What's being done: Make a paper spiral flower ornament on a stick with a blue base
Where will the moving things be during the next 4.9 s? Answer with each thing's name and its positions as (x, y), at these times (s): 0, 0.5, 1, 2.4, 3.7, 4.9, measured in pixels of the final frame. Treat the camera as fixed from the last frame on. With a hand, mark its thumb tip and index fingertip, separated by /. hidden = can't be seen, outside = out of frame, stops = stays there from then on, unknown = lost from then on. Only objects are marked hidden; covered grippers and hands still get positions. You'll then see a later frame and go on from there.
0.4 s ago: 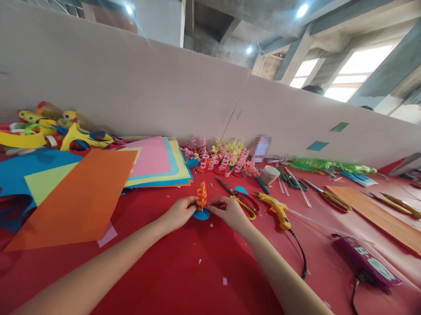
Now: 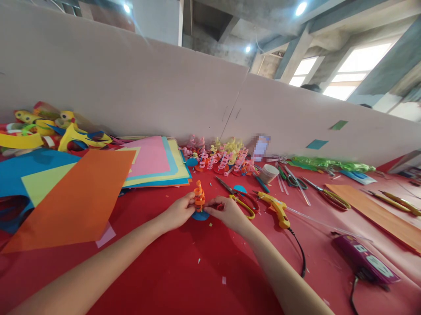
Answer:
orange paper spiral ornament with blue base: (200, 201) (201, 205) (209, 193) (199, 191) (194, 187) (194, 186)
yellow hot glue gun: (276, 208) (276, 208) (276, 208) (277, 206) (225, 207) (219, 208)
left hand: (198, 208)/(206, 200) (200, 208)/(204, 198) (205, 200)/(206, 193) (204, 199)/(200, 193) (200, 197)/(195, 190) (199, 196)/(195, 192)
right hand: (204, 209)/(202, 208) (202, 213)/(202, 211) (209, 200)/(207, 201) (271, 206)/(280, 214) (221, 212)/(221, 214) (224, 211)/(223, 216)

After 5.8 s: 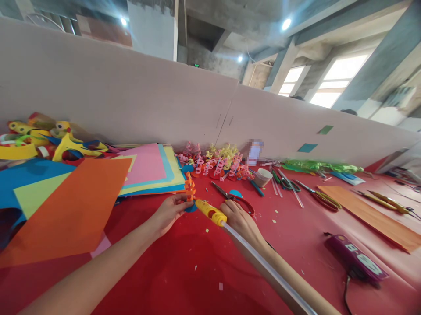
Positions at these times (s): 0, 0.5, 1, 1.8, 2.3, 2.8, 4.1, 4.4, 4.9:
orange paper spiral ornament with blue base: (190, 192) (190, 193) (193, 195) (194, 197) (194, 199) (195, 199) (191, 200) stops
yellow hot glue gun: (214, 214) (276, 194) (276, 201) (277, 214) stops
left hand: (195, 202)/(191, 198) (195, 202)/(190, 196) (196, 204)/(193, 198) (197, 206)/(195, 200) (197, 207)/(195, 201) (197, 207)/(195, 200) (192, 198)/(191, 193) (190, 196)/(189, 193) (190, 195)/(189, 192)
right hand: (220, 216)/(220, 222) (265, 196)/(265, 207) (238, 201)/(239, 204) (200, 205)/(196, 205) (196, 206)/(196, 206) (197, 206)/(195, 206) (196, 207)/(200, 207) (195, 208)/(196, 211) (194, 209)/(194, 212)

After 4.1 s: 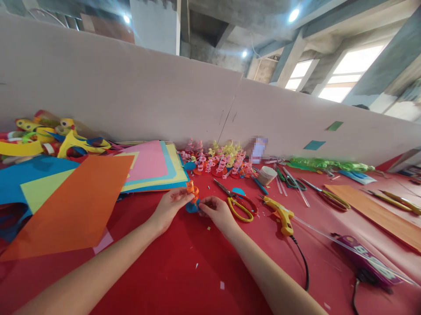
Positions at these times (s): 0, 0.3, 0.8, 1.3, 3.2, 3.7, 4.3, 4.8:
orange paper spiral ornament with blue base: (192, 198) (191, 198) (189, 200) (191, 205) hidden (246, 172) stops
yellow hot glue gun: (281, 214) (281, 214) (281, 214) (281, 214) (281, 214) (281, 214) (285, 205) (287, 207)

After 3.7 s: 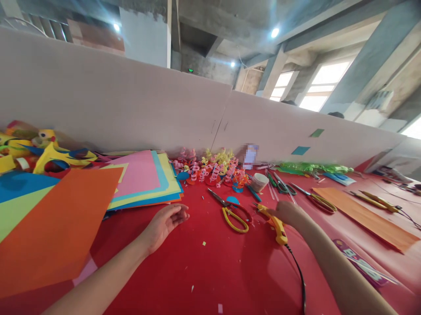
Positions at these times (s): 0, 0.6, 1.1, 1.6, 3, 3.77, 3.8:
yellow hot glue gun: (274, 223) (278, 213) (281, 217) stops
scissors with yellow and red handles: (232, 212) (232, 212) (232, 212) (230, 217) (259, 230) stops
small blue paper disc: (232, 201) (232, 201) (232, 201) (232, 201) (209, 207) (211, 218) (211, 218)
left hand: (180, 208)/(185, 208) (182, 208)/(186, 209) (183, 209)/(187, 211) (185, 211)/(188, 213) (185, 213)/(188, 215) (227, 277)/(243, 247) (222, 268)/(236, 240)
right hand: (267, 209)/(273, 213) (277, 219)/(278, 226) (251, 201)/(251, 201) (227, 212)/(238, 205) (210, 211)/(210, 204) (196, 222)/(191, 238) (197, 221)/(192, 239)

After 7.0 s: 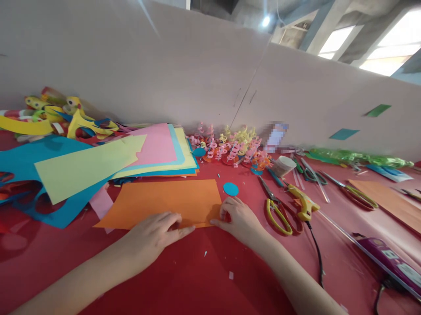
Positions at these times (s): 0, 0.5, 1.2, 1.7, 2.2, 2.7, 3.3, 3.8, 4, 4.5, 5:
orange paper sheet: (164, 203) (165, 204) (165, 204) (167, 205) (172, 211) (174, 212) (175, 212) (176, 213) (176, 212) (175, 212) (184, 216)
left hand: (161, 229)/(195, 228) (169, 231)/(197, 227) (169, 233)/(196, 227) (168, 232)/(198, 228) (170, 242)/(173, 242) (158, 243)/(154, 251) (158, 241)/(161, 234) (160, 241)/(161, 252) (161, 243)/(166, 251) (164, 243)/(172, 249) (172, 250)/(182, 253)
right hand: (211, 220)/(222, 221) (213, 220)/(223, 221) (214, 222)/(221, 210) (235, 207)/(237, 203) (198, 234)/(203, 234) (199, 233)/(204, 234) (201, 233)/(202, 230) (208, 238)/(179, 243) (205, 239)/(182, 243) (202, 244)/(181, 243) (198, 241)/(194, 235)

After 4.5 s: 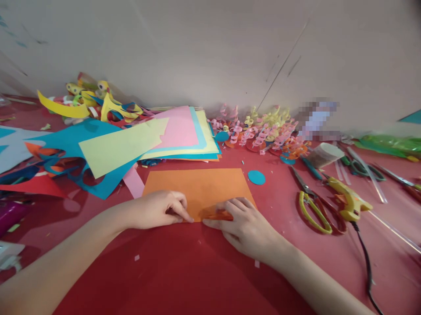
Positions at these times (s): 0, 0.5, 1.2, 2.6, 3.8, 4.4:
orange paper sheet: (197, 193) (206, 197) (212, 202) stops
left hand: (188, 221)/(195, 227) (196, 228)/(205, 232) (178, 241)/(181, 232) (165, 234)/(168, 229) (169, 235)/(170, 230) (184, 229)/(181, 234)
right hand: (225, 226)/(204, 223) (221, 224)/(217, 217) (215, 229)/(221, 228) (206, 247)/(194, 235) (206, 245)/(193, 234) (217, 227)/(215, 220)

